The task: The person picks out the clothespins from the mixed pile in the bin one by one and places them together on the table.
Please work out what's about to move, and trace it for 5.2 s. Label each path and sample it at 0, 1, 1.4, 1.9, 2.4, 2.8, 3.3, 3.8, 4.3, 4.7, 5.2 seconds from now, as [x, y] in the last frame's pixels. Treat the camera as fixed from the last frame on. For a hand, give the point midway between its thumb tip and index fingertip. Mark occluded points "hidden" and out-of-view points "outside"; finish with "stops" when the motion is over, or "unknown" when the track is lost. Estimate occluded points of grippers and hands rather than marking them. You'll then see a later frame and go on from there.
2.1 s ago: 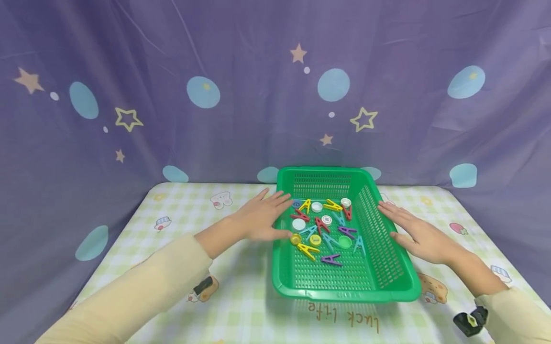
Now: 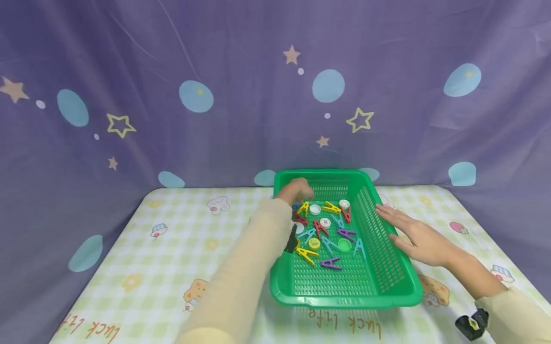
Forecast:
yellow clothespin: [304, 208] hidden hidden [311, 209] [313, 201] [305, 201] [281, 198] [261, 205] [253, 210] [250, 215] [247, 220]

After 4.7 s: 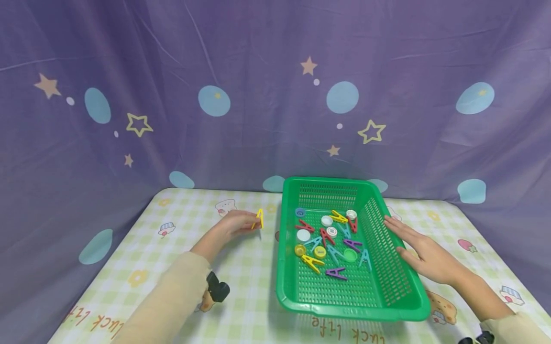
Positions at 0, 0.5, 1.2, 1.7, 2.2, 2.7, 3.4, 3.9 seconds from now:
left hand: [253, 219] [251, 224] [252, 225] [250, 227] [250, 227] [247, 224] [265, 203] [280, 192]

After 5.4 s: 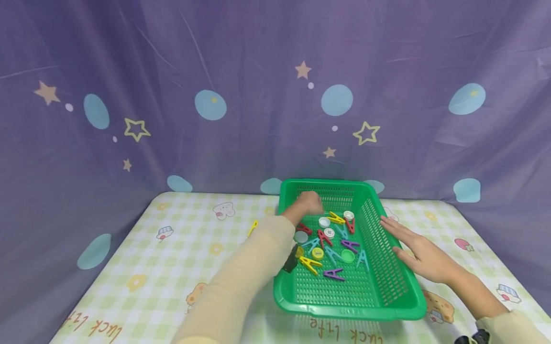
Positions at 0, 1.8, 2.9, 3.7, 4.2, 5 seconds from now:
red clothespin: [305, 229] hidden [306, 227] [286, 225] [260, 221] [239, 224]
left hand: [313, 212] [302, 226] [305, 227] [285, 219] [259, 217] [237, 219]

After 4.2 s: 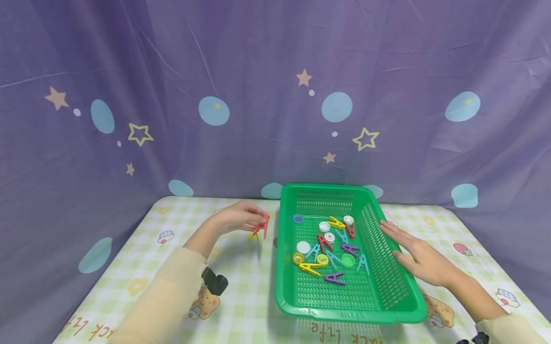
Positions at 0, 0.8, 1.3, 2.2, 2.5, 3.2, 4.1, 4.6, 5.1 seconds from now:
red clothespin: [262, 225] [241, 227] [240, 232] stops
left hand: [260, 220] [238, 223] [238, 224] [237, 226] [235, 221] [259, 200] [310, 203] [316, 221] [315, 248]

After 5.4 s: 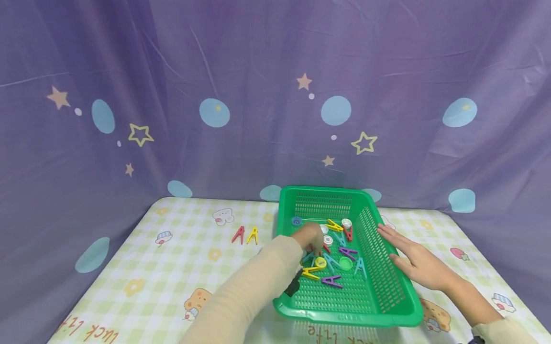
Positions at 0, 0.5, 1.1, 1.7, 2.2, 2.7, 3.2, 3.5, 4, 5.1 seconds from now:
light blue clothespin: [311, 257] [311, 255] [315, 247] [302, 235] [286, 227] [254, 224] [232, 231] [224, 233] [223, 238] [226, 234]
left hand: [312, 255] [312, 249] [314, 240] [305, 229] [286, 220] [254, 217] [232, 223] [224, 225] stops

